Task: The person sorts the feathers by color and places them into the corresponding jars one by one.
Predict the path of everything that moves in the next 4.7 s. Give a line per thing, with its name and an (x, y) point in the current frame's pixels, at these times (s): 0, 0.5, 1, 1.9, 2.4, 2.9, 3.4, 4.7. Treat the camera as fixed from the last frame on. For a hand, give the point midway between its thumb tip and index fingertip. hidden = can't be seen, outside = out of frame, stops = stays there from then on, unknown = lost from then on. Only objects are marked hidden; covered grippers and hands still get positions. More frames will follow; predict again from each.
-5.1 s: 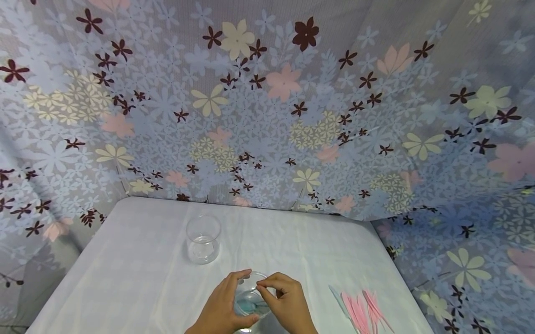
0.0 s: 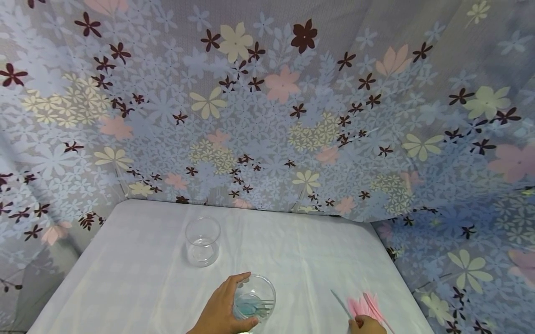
light blue feather: hidden hidden (345, 305) (303, 280) (274, 290) (258, 293) (250, 297) (247, 302)

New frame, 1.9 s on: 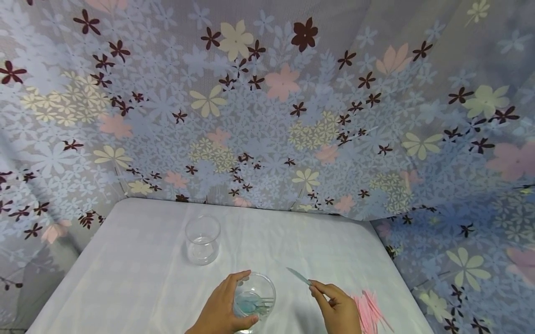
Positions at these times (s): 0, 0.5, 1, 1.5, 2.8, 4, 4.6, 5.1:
clear plastic jar with blue feathers: (253, 297) (253, 297) (253, 297) (253, 297) (252, 296) (251, 257) (248, 235) (249, 235)
light blue feather: (303, 278) (274, 288) (258, 291) (250, 295) (247, 300) hidden hidden hidden
left hand: (262, 290) (262, 290) (262, 289) (263, 290) (262, 290) (260, 250) (254, 228) (253, 226)
right hand: (317, 282) (301, 286) (287, 289) (272, 289) (262, 293) (301, 289) (314, 298) (317, 299)

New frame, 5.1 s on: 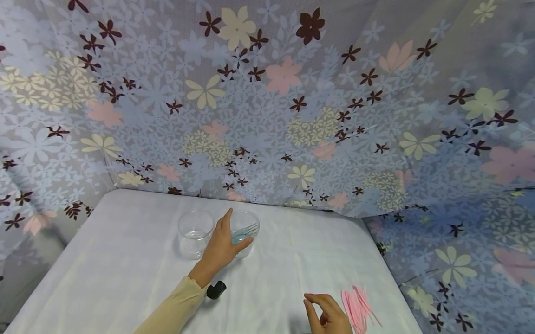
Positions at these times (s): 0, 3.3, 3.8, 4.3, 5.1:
clear plastic jar: (195, 234) (235, 306) stops
left hand: (248, 222) (243, 301) stops

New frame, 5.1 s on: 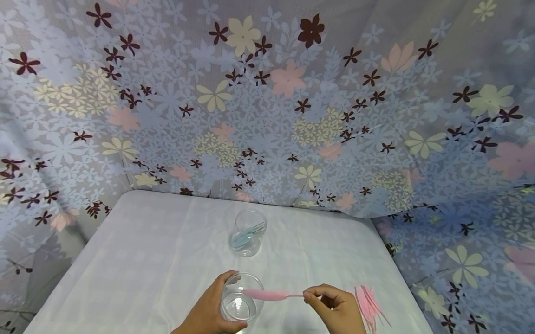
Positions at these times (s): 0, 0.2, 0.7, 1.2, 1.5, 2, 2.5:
pink feather: (271, 296) (260, 300) (243, 304) stops
right hand: (311, 291) (297, 291) (273, 294) (262, 298) (258, 299) (257, 298) (270, 285)

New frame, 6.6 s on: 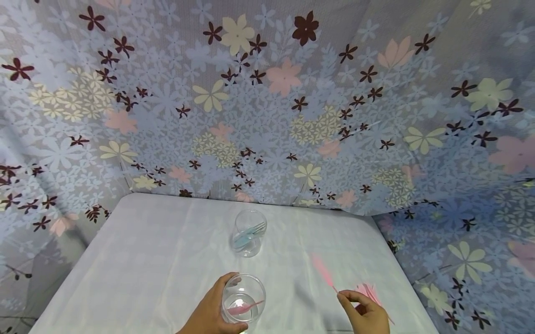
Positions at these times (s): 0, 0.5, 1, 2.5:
pink feather: (324, 274) (285, 287) (264, 292) (237, 307)
right hand: (344, 292) (315, 296) (295, 296) (252, 302)

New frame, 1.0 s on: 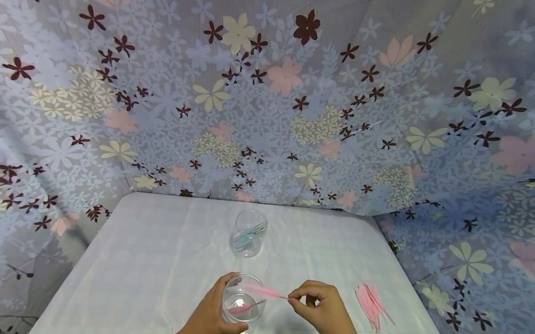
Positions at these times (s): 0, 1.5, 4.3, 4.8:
pink feather: (265, 292) (238, 307) stops
right hand: (295, 296) (252, 302) unknown

